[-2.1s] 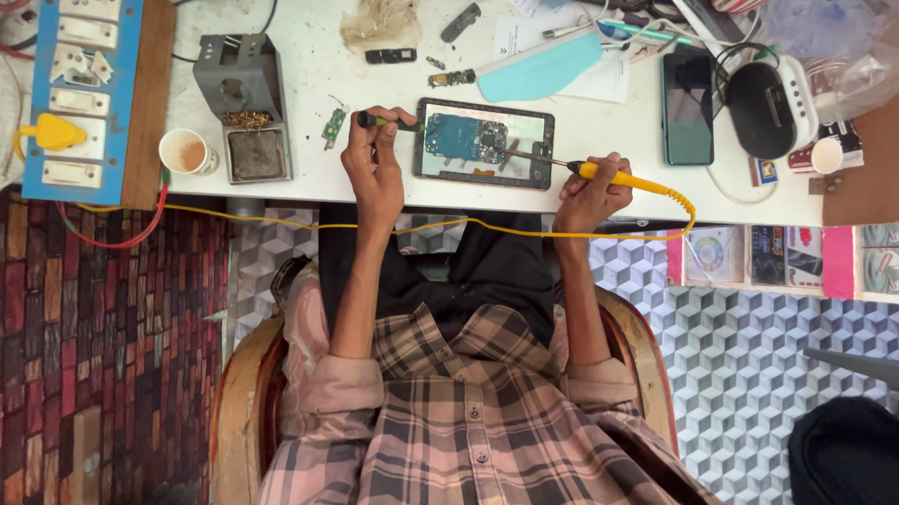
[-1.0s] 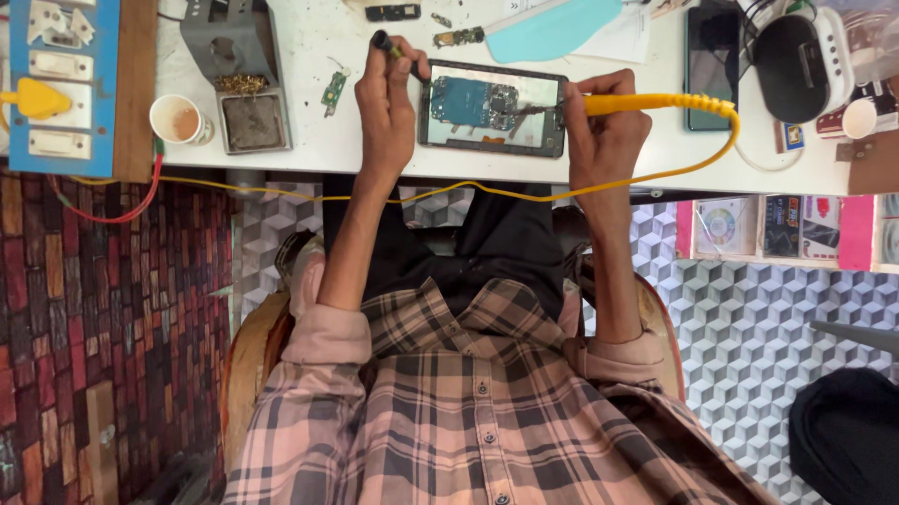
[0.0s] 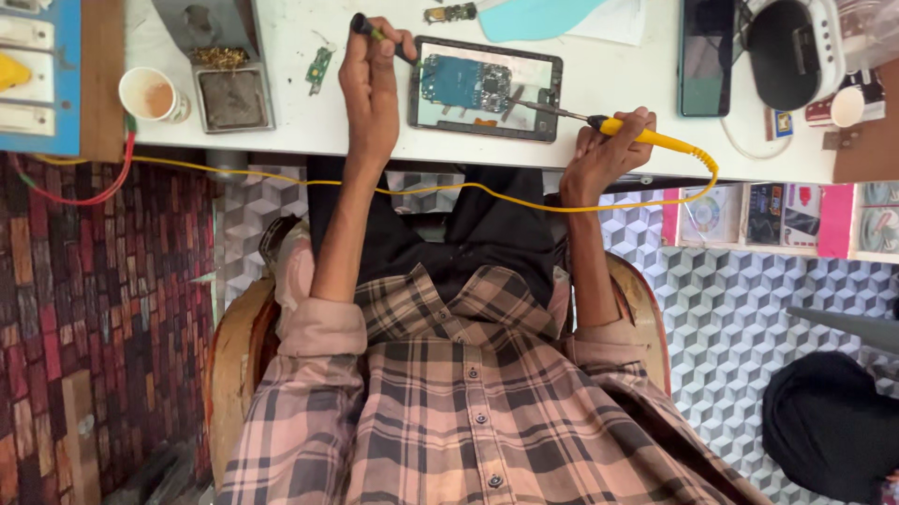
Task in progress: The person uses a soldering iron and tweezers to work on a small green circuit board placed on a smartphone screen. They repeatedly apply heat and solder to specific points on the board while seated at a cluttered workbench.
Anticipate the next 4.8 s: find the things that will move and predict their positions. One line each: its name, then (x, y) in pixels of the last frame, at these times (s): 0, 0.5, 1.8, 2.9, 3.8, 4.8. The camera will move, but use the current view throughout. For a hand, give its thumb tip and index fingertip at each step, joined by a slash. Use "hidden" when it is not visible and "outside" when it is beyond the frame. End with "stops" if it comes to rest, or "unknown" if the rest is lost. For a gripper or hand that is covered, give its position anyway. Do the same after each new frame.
yellow soldering iron: (618, 129) (618, 141) (617, 139) (593, 97) (610, 126) (616, 109)
green and black tweezers: (386, 41) (385, 47) (388, 48) (393, 52) (385, 46) (370, 108)
left hand: (386, 50)/(402, 51) (387, 51)/(401, 46) (385, 47)/(399, 49) (388, 48)/(401, 53) (384, 44)/(398, 48) (405, 102)/(418, 117)
right hand: (646, 114)/(621, 128) (647, 126)/(623, 138) (646, 124)/(621, 136) (573, 59)/(584, 102) (618, 95)/(605, 129) (602, 77)/(603, 116)

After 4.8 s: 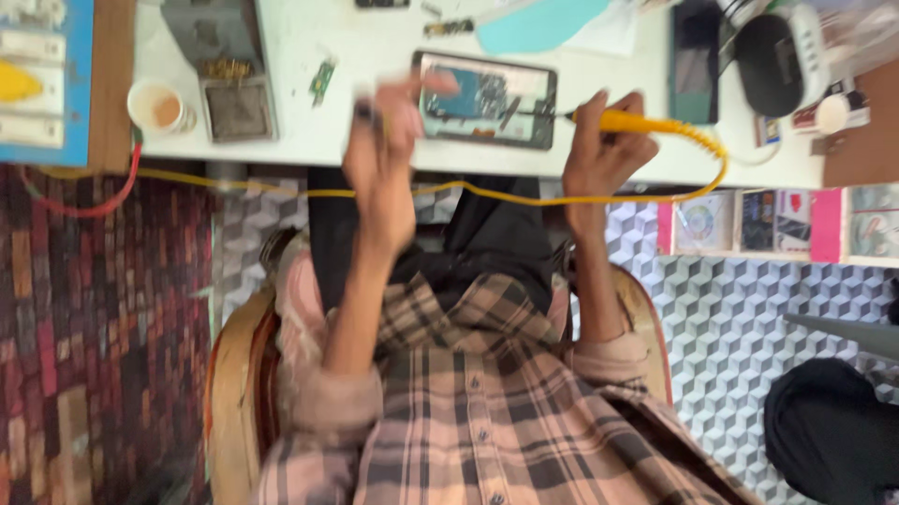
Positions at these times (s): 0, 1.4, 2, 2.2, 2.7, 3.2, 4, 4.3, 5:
yellow soldering iron: (615, 121) (606, 130) (592, 143) (591, 144) (597, 153) (593, 167) (588, 161) (588, 167) (579, 170)
green and black tweezers: (379, 123) (693, 399) (399, 98) (400, 100) (417, 58) (366, 65) (372, 66) (377, 57) (386, 57)
left hand: (415, 117)/(426, 131) (767, 402)/(721, 419) (398, 97)/(414, 102) (401, 92)/(415, 101) (416, 54)/(431, 65) (361, 55)/(380, 59) (362, 56)/(385, 64) (371, 42)/(392, 53) (383, 46)/(400, 58)
right hand: (601, 91)/(603, 128) (595, 93)/(594, 137) (584, 103)/(580, 144) (581, 105)/(576, 147) (591, 115)/(583, 158) (591, 123)/(582, 163) (588, 130)/(581, 166) (588, 134)/(582, 168) (576, 136)/(570, 172)

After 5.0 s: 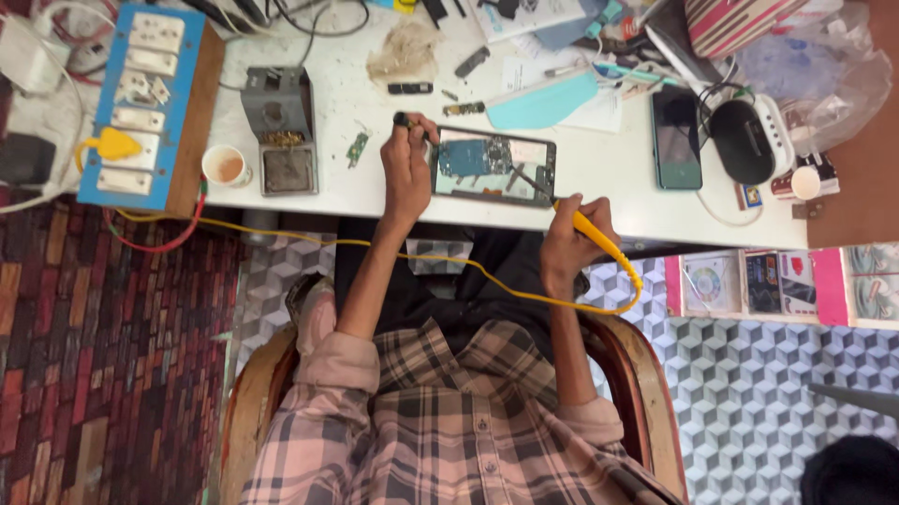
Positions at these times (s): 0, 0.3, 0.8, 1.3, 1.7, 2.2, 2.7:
yellow soldering iron: (580, 222) (625, 207) (610, 175) (595, 182) stops
right hand: (576, 193)/(572, 223) (627, 195)/(623, 196) (626, 160)/(606, 172) (601, 165)/(585, 174) stops

